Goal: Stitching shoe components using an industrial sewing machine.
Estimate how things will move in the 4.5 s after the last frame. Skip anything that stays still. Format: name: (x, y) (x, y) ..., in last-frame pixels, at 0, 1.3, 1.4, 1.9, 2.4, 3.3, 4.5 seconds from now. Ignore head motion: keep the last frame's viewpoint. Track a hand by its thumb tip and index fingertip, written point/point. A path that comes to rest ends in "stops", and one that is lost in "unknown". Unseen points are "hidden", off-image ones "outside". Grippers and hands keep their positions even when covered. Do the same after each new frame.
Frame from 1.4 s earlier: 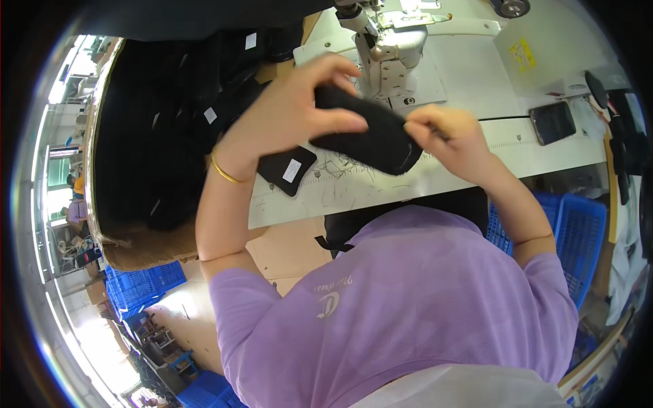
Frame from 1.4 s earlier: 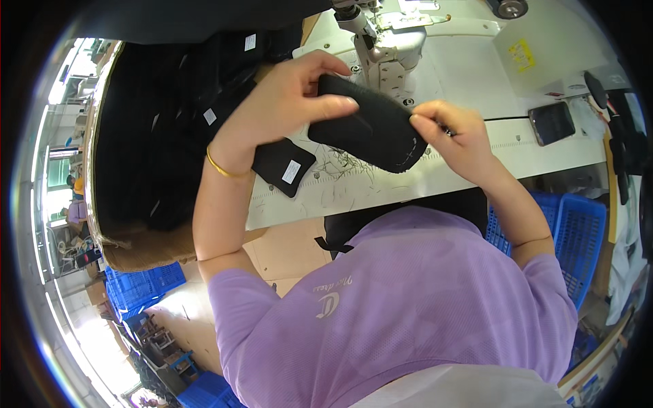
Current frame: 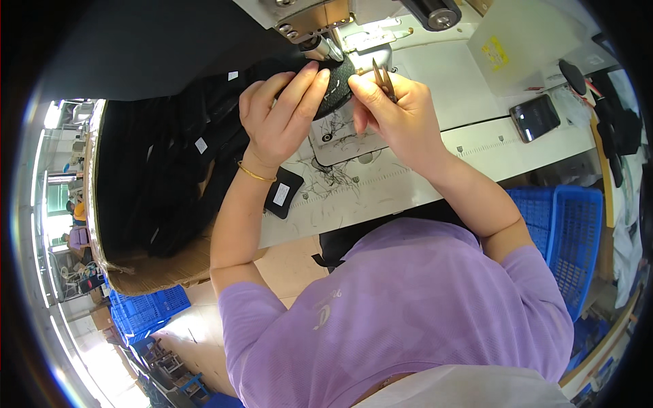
metal thread snips: (385, 82) (394, 71) (391, 70) (391, 73) (392, 124) (395, 148) (370, 156)
black fabric shoe tongue: (318, 82) (310, 84) (306, 81) (311, 69) (311, 132) (340, 153) hidden
left hand: (312, 91)/(325, 74) (344, 108)/(350, 90) (341, 99)/(344, 84) (341, 94)/(340, 75) (295, 114)/(294, 92) (322, 136)/(331, 125) (309, 134)/(318, 115)
right hand: (353, 82)/(359, 114) (362, 72)/(369, 105) (362, 71)/(367, 104) (367, 76)/(358, 101) (375, 120)/(369, 125) (381, 133)/(372, 137) (361, 129)/(363, 122)

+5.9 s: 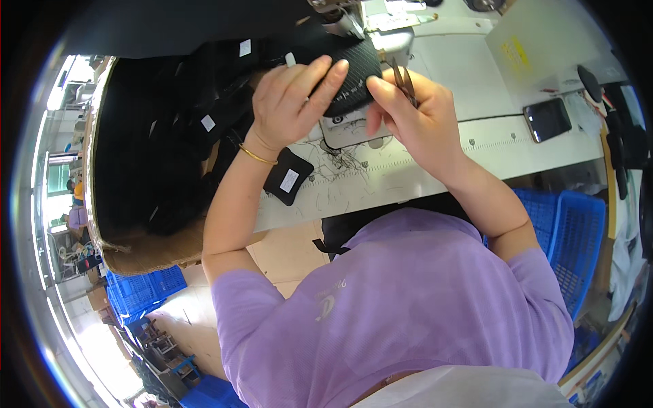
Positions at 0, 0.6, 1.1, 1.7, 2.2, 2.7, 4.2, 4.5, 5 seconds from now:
metal thread snips: (405, 86) (402, 62) (404, 58) (414, 52) (413, 55) (405, 109) (448, 96) (448, 54) (416, 88)
black fabric shoe tongue: (335, 73) (320, 49) (324, 59) (321, 62) (333, 44) (323, 109) (444, 126) hidden hidden
black fabric shoe tongue: (287, 175) (287, 175) (287, 175) (287, 175) (287, 175) (287, 175) (291, 165) (283, 156) (338, 85)
left hand: (324, 82)/(342, 63) (332, 76)/(350, 52) (356, 78)/(339, 69) (371, 86)/(373, 72) (363, 75)/(365, 54) (312, 92)/(314, 74) (317, 171)/(300, 144) (284, 167)/(283, 144) (311, 42)/(326, 26)
right hand: (374, 83)/(381, 116) (374, 60)/(370, 94) (377, 56)/(377, 92) (387, 54)/(384, 85) (388, 59)/(378, 87) (393, 105)/(385, 110) (438, 102)/(437, 98) (433, 50)/(449, 63) (384, 83)/(387, 103)

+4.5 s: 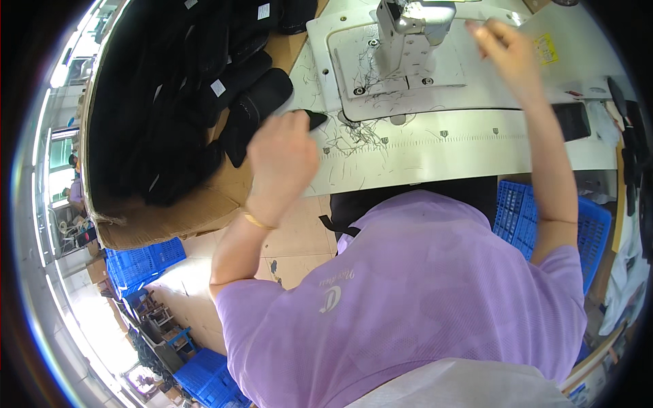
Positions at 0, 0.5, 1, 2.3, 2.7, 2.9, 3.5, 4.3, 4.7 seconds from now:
metal thread snips: (484, 39) (455, 66) (447, 73) (447, 36) (448, 31) (457, 31) (457, 30) (432, 85) (421, 123)
black fabric shoe tongue: (298, 124) (381, 43) (378, 23) outside (378, 13) (386, 13) outside (367, 98) (380, 116)
left hand: (298, 137)/(298, 112) (341, 5)/outside outside (384, 45)/(388, 21) (386, 68)/(384, 53) (402, 79)/(415, 60) (405, 43)/(407, 18) (348, 70)/(353, 61) (365, 79)/(373, 68)
right hand: (469, 32)/(483, 48) (422, 55)/(421, 77) (415, 56)/(424, 95) (419, 26)/(406, 60) (417, 26)/(412, 63) (425, 26)/(421, 60) (427, 26)/(419, 57) (421, 79)/(424, 83) (406, 134)/(424, 107)

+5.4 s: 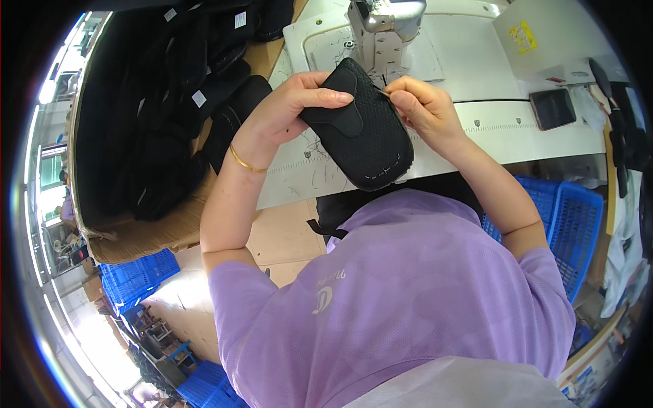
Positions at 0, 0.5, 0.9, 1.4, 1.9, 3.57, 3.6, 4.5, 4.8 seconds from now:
metal thread snips: (386, 93) (498, 22) (403, 91) (417, 63) (422, 63) (415, 24) (417, 23) (424, 24) (422, 53)
black fabric shoe tongue: (359, 124) (465, 38) hidden hidden hidden hidden hidden hidden hidden
black fabric shoe tongue: (220, 138) (219, 134) (284, 113) (341, 39) (354, 20) (355, 6) (356, 8) (343, 4) (319, 1)
left hand: (343, 95)/(356, 93) (229, 151)/(216, 127) (278, 134)/(279, 91) (323, 16)/(338, 4) (312, 1)/outside (355, 71)/(348, 46) (359, 72)/(359, 49) (378, 72)/(394, 65) (331, 37)/(349, 17)
right hand: (389, 91)/(385, 106) (480, 32)/(484, 43) (388, 92)/(390, 112) (383, 64)/(385, 78) (391, 53)/(404, 84) (386, 26)/(385, 59) (387, 25)/(389, 59) (396, 25)/(383, 53) (403, 41)/(373, 65)

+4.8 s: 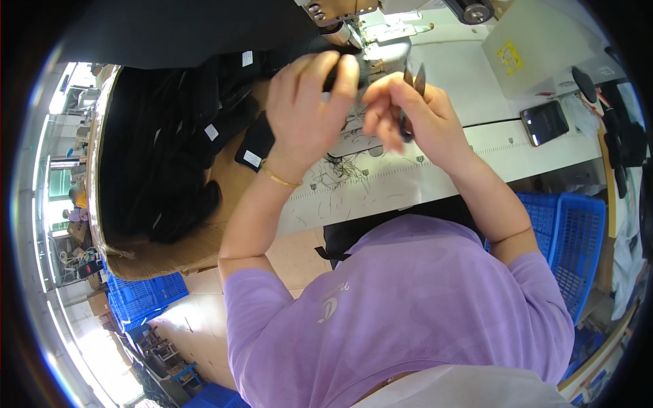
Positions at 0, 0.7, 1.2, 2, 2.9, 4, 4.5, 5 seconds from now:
metal thread snips: (412, 90) (396, 163) (385, 119) (421, 134) (409, 94) (408, 68) (406, 62) (412, 61)
black fabric shoe tongue: (318, 61) (354, 152) (360, 151) hidden hidden hidden hidden hidden
black fabric shoe tongue: (256, 143) (256, 143) (256, 143) (312, 143) (344, 85) (315, 58) (325, 68) (326, 63)
left hand: (332, 78)/(346, 59) (342, 122)/(353, 105) (343, 120)/(355, 114) (306, 154)/(307, 131) (317, 32)/(308, 25) (349, 89)/(348, 65) (353, 103)/(342, 92) (362, 89)/(365, 75)
right hand: (395, 80)/(370, 103) (379, 171)/(381, 139) (389, 122)/(383, 128) (396, 132)/(400, 113) (380, 89)/(384, 113) (377, 66)/(371, 97) (379, 64)/(375, 94) (381, 60)/(383, 94)

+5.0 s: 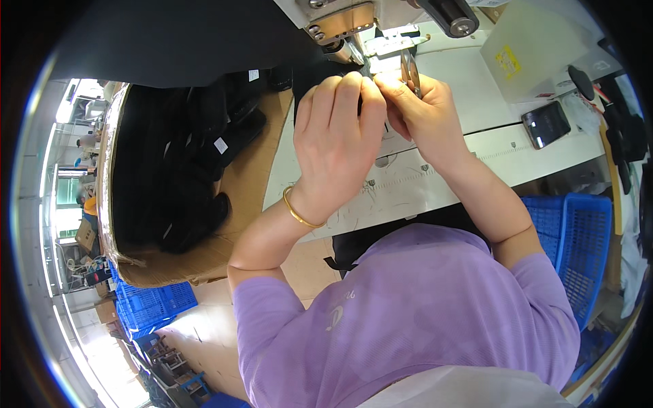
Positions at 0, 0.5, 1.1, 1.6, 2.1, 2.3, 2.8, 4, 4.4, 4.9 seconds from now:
metal thread snips: (410, 73) (414, 76) (394, 134) (400, 195) (388, 128) (412, 141) (472, 53) (414, 125) (412, 114) (394, 86)
black fabric shoe tongue: (326, 82) (330, 72) (350, 162) (360, 157) (363, 167) (390, 172) hidden (425, 47) stops
black fabric shoe tongue: hidden hidden hidden hidden hidden hidden (215, 116) (343, 103) (338, 96) (325, 84)
left hand: (364, 103)/(366, 89) (355, 97)/(358, 73) (337, 134)/(341, 126) (345, 127)/(356, 119) (349, 136)/(360, 129) (349, 126)/(345, 118) (212, 117)/(209, 112) (326, 60)/(332, 54) (344, 111)/(350, 100) (329, 93)/(346, 71)
right hand: (381, 74)/(384, 107) (392, 78)/(377, 99) (380, 137)/(389, 129) (387, 186)/(392, 164) (390, 136)/(387, 142) (403, 161)/(397, 150) (446, 51)/(450, 71) (382, 112)/(391, 130) (381, 108)/(392, 140) (370, 85)/(375, 116)

